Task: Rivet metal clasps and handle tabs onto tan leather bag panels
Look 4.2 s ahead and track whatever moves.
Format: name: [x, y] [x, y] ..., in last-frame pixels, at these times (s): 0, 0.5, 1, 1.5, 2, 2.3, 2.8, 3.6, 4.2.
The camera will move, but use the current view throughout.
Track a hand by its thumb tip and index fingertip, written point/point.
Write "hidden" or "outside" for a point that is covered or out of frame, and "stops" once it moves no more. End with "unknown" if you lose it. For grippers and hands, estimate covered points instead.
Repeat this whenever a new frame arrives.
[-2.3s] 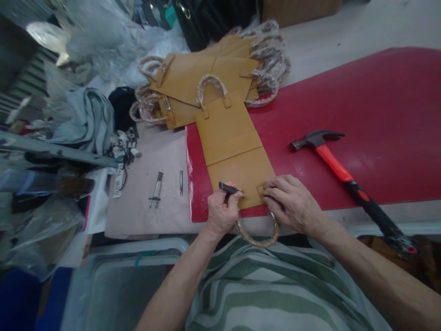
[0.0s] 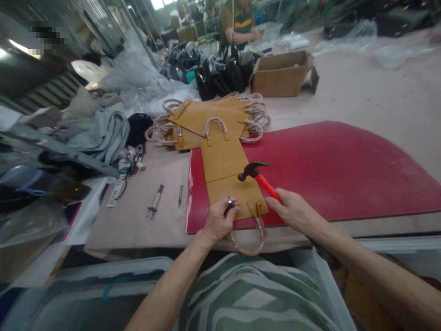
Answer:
claw hammer with red and black handle: [281, 201] [270, 198] [269, 198] [269, 198] [268, 198] [269, 199] [269, 200] [277, 198] [329, 202]
flat black chisel punch: [229, 203] [228, 206] [222, 203] [215, 201] [227, 204] [229, 203] [233, 204] [235, 202] [238, 201]
left hand: [236, 207]/[236, 203] [233, 207]/[234, 206] [228, 206]/[230, 204] [222, 204]/[223, 200] [233, 206]/[234, 203] [235, 205]/[236, 203] [238, 205]/[240, 203] stops
right hand: [268, 195]/[275, 205] [257, 196]/[264, 197] [257, 197]/[265, 198] [257, 197]/[265, 198] [257, 197]/[265, 198] [258, 197]/[265, 198] [257, 196]/[264, 197] [267, 187]/[274, 199] [301, 201]/[311, 210]

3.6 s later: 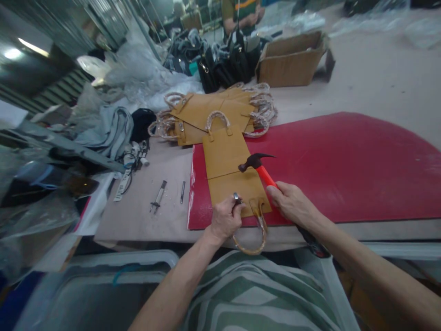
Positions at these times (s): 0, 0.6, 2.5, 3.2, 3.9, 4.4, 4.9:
claw hammer with red and black handle: [281, 197] [339, 204] [273, 194] stops
flat black chisel punch: [236, 200] [240, 198] [181, 186] [180, 184] [177, 198] stops
thin round metal punch: [183, 191] [183, 191] hidden hidden [227, 194] [231, 199] [234, 197]
left hand: [240, 203]/[243, 200] [241, 204]/[244, 201] [183, 187]/[181, 188] [183, 186]/[183, 189] [231, 192]/[229, 194] [233, 201]/[235, 200] [236, 201]/[240, 201]
right hand: [270, 185]/[277, 197] [306, 202]/[317, 212] [260, 191]/[269, 196] [260, 191]/[266, 194] stops

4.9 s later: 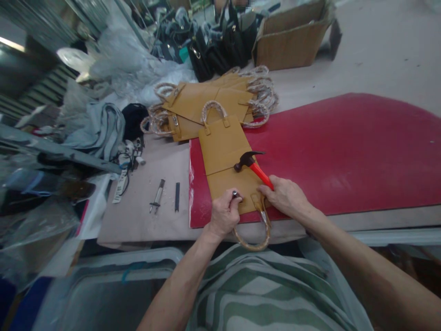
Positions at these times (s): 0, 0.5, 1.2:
claw hammer with red and black handle: [275, 190] [294, 199] [300, 214]
right hand: [262, 185]/[267, 190] [285, 198]/[302, 209] [297, 218]/[310, 227]

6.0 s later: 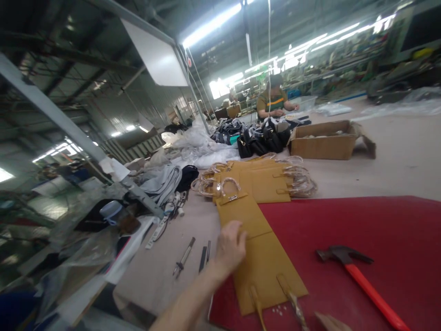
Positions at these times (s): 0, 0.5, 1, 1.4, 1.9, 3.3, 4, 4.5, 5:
two-pronged metal punch with white tape: [185, 257] [185, 257] [185, 257] [185, 257] [185, 257] [185, 257] [189, 255] [184, 255] [225, 279]
tan leather bag panel with metal clasp: [254, 241] [250, 240] [245, 229] [253, 225] [257, 243] stops
left hand: [243, 236]/[246, 235] [226, 194]/[220, 198] [198, 225]/[197, 227] [255, 328]/outside outside outside [191, 257]/[186, 260] [192, 256]/[187, 261] [229, 286]/[229, 278]

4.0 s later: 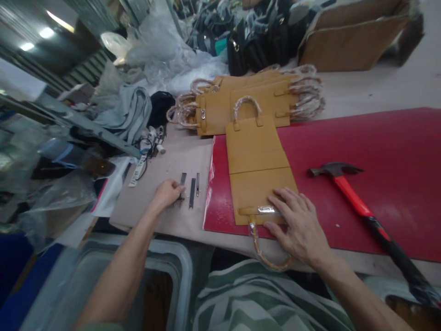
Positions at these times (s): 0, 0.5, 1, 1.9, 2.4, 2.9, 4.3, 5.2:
two-pronged metal punch with white tape: [181, 187] [174, 187] [218, 200] [220, 202] [223, 201] [226, 206] [228, 221] [219, 206]
tan leather bag panel with metal clasp: [259, 169] [259, 169] [259, 169] [259, 169] [259, 169] [259, 169] [259, 169] [264, 191]
left hand: [182, 188]/[178, 191] [183, 186]/[178, 191] [223, 206]/[223, 200] [231, 207]/[232, 202] [234, 206]/[235, 202] [237, 211]/[237, 204] [239, 227]/[240, 223] [233, 212]/[233, 209]
right hand: [268, 219]/[270, 199] [266, 219]/[269, 200] [265, 220]/[268, 199] [266, 219]/[268, 198] [266, 218]/[268, 198] [266, 219]/[269, 199] [324, 269]/[321, 260] [247, 245]/[244, 260]

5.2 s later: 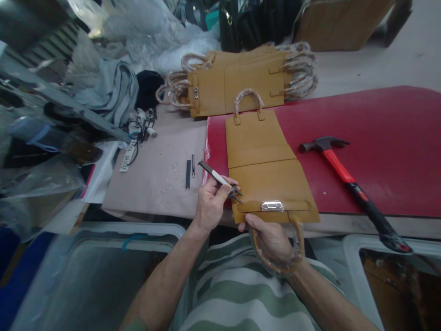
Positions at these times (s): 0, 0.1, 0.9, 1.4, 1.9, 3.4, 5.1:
claw hammer with red and black handle: [350, 183] [350, 183] [350, 183] [350, 183] [350, 183] [350, 183] [399, 197]
two-pronged metal punch with white tape: [218, 177] [216, 177] [216, 184] [222, 188] [218, 185] [235, 183] [241, 183]
tan leather bag panel with metal clasp: [262, 162] [263, 160] [259, 160] [257, 160] [258, 160] [259, 151] [259, 151]
left hand: [233, 182]/[232, 181] [228, 182]/[228, 181] [229, 191]/[229, 188] [233, 195]/[233, 191] [230, 191]/[232, 189] [240, 190]/[243, 187] [241, 190]/[245, 189]
right hand: [246, 212]/[243, 227] [248, 212]/[242, 215] [246, 209]/[241, 216] [242, 211]/[240, 220] [250, 212]/[247, 227] unknown

